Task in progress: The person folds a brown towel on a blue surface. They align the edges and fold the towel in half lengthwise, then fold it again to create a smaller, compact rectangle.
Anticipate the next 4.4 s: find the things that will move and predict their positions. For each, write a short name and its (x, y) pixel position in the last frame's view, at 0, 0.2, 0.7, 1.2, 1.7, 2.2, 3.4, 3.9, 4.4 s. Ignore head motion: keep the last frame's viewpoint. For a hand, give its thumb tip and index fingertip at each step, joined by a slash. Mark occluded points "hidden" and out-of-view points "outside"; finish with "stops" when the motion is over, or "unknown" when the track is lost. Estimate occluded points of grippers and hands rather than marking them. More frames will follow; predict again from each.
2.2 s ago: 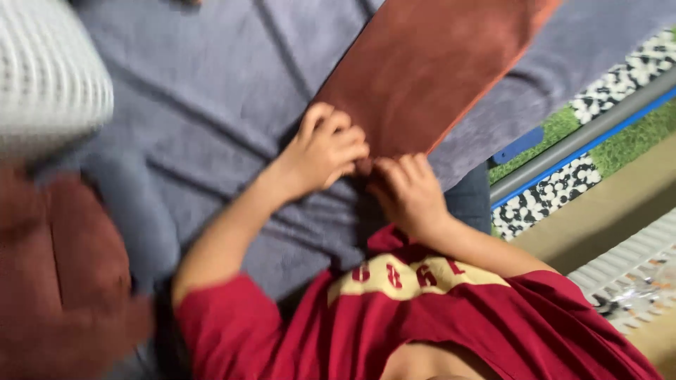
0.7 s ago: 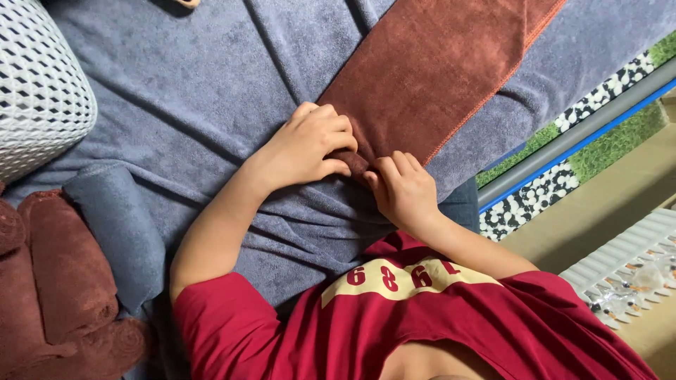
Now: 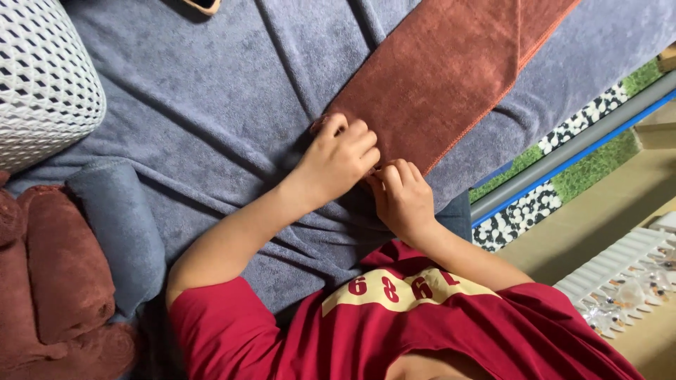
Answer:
brown towel with orange stitched edge: (435, 78) (440, 76) (447, 74) (445, 77) (441, 80) (436, 95) (428, 128) (426, 128) (418, 141)
left hand: (379, 160)/(364, 160) (363, 175)/(364, 160) (357, 180)/(361, 158) (352, 178)/(365, 155) (352, 173)/(360, 153) (369, 171)/(368, 148) (387, 184)/(383, 181) (381, 189)/(379, 186) (383, 214)/(380, 188)
right hand: (370, 176)/(382, 178) (372, 178)/(381, 179) (368, 193)/(376, 183) (372, 184)/(382, 176) (373, 186)/(383, 172) (381, 183)/(393, 162) unknown

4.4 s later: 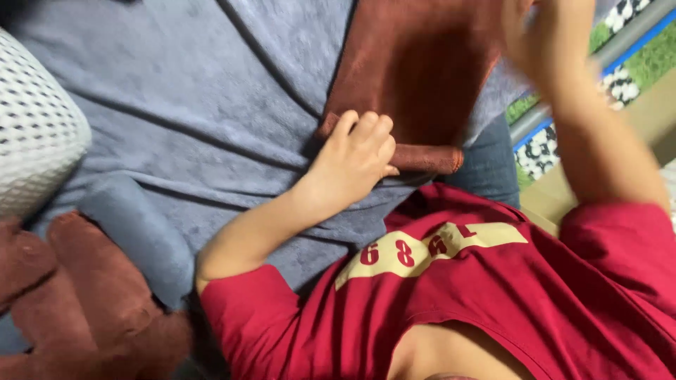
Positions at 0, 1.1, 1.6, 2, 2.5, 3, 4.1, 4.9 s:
brown towel with orange stitched edge: (417, 76) (406, 109) (416, 100) (416, 93) (416, 84) (415, 90) (414, 82) (436, 13)
left hand: (393, 171)/(382, 145) (372, 135)/(360, 130) (381, 128)/(365, 128) (383, 126)/(368, 118) (375, 148)/(374, 121) (376, 135)/(365, 108) (374, 75)/(344, 71) (396, 84)/(376, 85)
right hand: (501, 30)/(495, 40) (406, 153)/(404, 136) (380, 143)/(388, 130) (389, 153)/(386, 139) (392, 141)/(395, 125) (394, 150)/(404, 118) (389, 134)/(405, 106) (413, 122)/(418, 100)

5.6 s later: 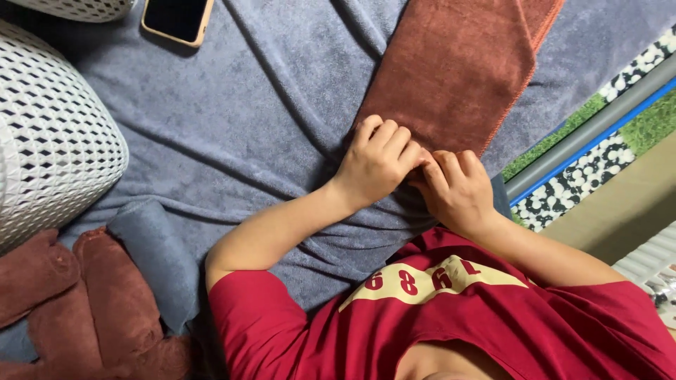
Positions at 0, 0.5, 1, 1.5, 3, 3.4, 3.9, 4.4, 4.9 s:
brown towel with orange stitched edge: (456, 74) (460, 73) (459, 69) (455, 69) (441, 130) (451, 105) (461, 75) (451, 86) (465, 54)
left hand: (427, 150)/(404, 153) (425, 135)/(405, 134) (432, 133)/(412, 129) (435, 138)/(423, 130) unknown
right hand: (415, 174)/(424, 152) (415, 174)/(425, 151) (423, 166)/(431, 143) (415, 162)/(435, 138) (415, 173)/(446, 157) (461, 169)/(470, 155) (413, 95)/(406, 50) unknown

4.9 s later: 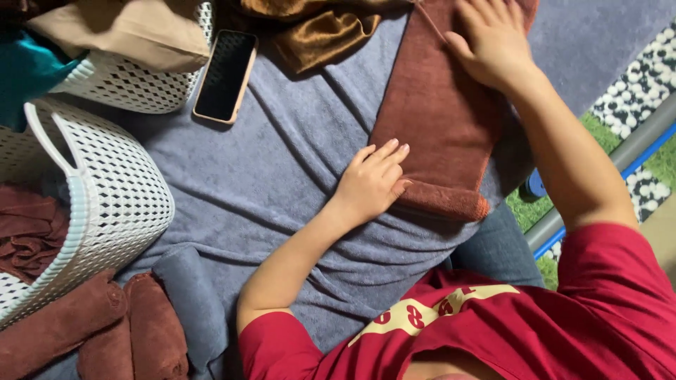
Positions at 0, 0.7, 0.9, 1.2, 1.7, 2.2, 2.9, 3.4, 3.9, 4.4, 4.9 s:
brown towel with orange stitched edge: (444, 106) (448, 90) (448, 90) (447, 87) (449, 88) (448, 87) (452, 84) (449, 89) (442, 91) (448, 83) (447, 79)
left hand: (408, 181)/(397, 174) (411, 178)/(392, 172) (411, 181)/(396, 176) (410, 174)/(407, 163) (415, 171)/(406, 173) (415, 161)/(403, 160) (407, 166)/(410, 134) (420, 171)/(403, 163) (423, 173)/(399, 162) (421, 166)/(397, 160) (417, 167)/(394, 158)
right hand: (445, 41)/(458, 4) (419, 201)/(428, 182) (419, 199)/(428, 182) (423, 194)/(422, 178) (411, 190)/(417, 176) (413, 191)/(415, 171) (417, 190)/(420, 169) (424, 178)/(428, 165) (436, 105)/(449, 65) (430, 196)/(427, 172) (415, 190)/(422, 167)

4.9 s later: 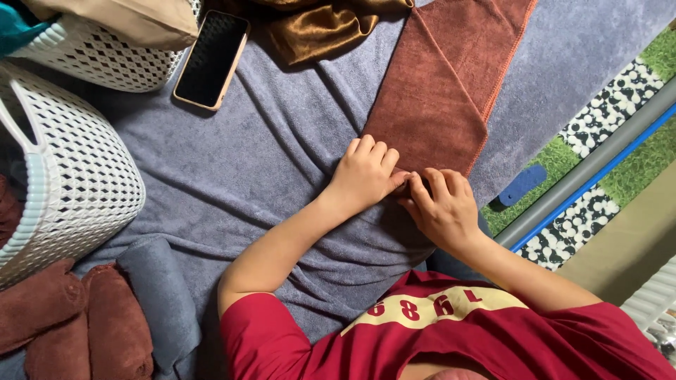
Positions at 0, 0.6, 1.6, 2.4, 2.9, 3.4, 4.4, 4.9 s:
brown towel with orange stitched edge: (444, 91) (446, 91) (447, 93) (451, 82) (450, 78) (447, 80) (440, 83) (444, 90)
left hand: (408, 174)/(386, 164) (389, 156)/(366, 155) (406, 152)/(398, 151) (417, 145)/(414, 134) (420, 143)/(419, 135) (421, 139)/(416, 119) (416, 135)/(402, 130) (400, 129)/(386, 125)
right hand: (404, 198)/(413, 175) (404, 193)/(416, 171) (429, 181)/(430, 168) (423, 168)/(428, 160) (416, 164)/(425, 162) (412, 174)/(422, 156) (408, 178)/(417, 145) (405, 184)/(427, 155)

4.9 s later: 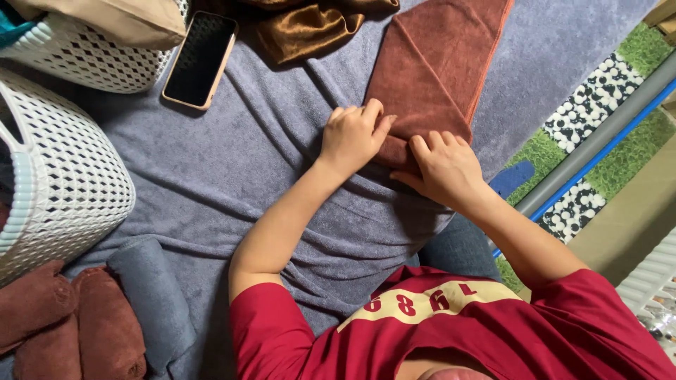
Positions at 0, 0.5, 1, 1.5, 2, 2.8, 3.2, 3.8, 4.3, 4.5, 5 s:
brown towel with orange stitched edge: (433, 79) (433, 74) (436, 74) (435, 70) (435, 66) (430, 79) (431, 120) (430, 96) (433, 89) (432, 84) (435, 79)
left hand: (391, 118)/(377, 115) (389, 120)/(378, 116) (406, 128)/(401, 121) (409, 130)/(407, 122) (413, 126)/(400, 116) (415, 128)/(397, 122) (418, 123)/(397, 126) (416, 161)/(403, 119) (396, 178)/(391, 143) (395, 177)/(387, 145) (423, 156)/(400, 139)
right hand: (397, 174)/(417, 145) (403, 174)/(408, 142) (413, 173)/(415, 138) (414, 168)/(418, 140) (415, 165)/(418, 132) (424, 155)/(426, 130) unknown

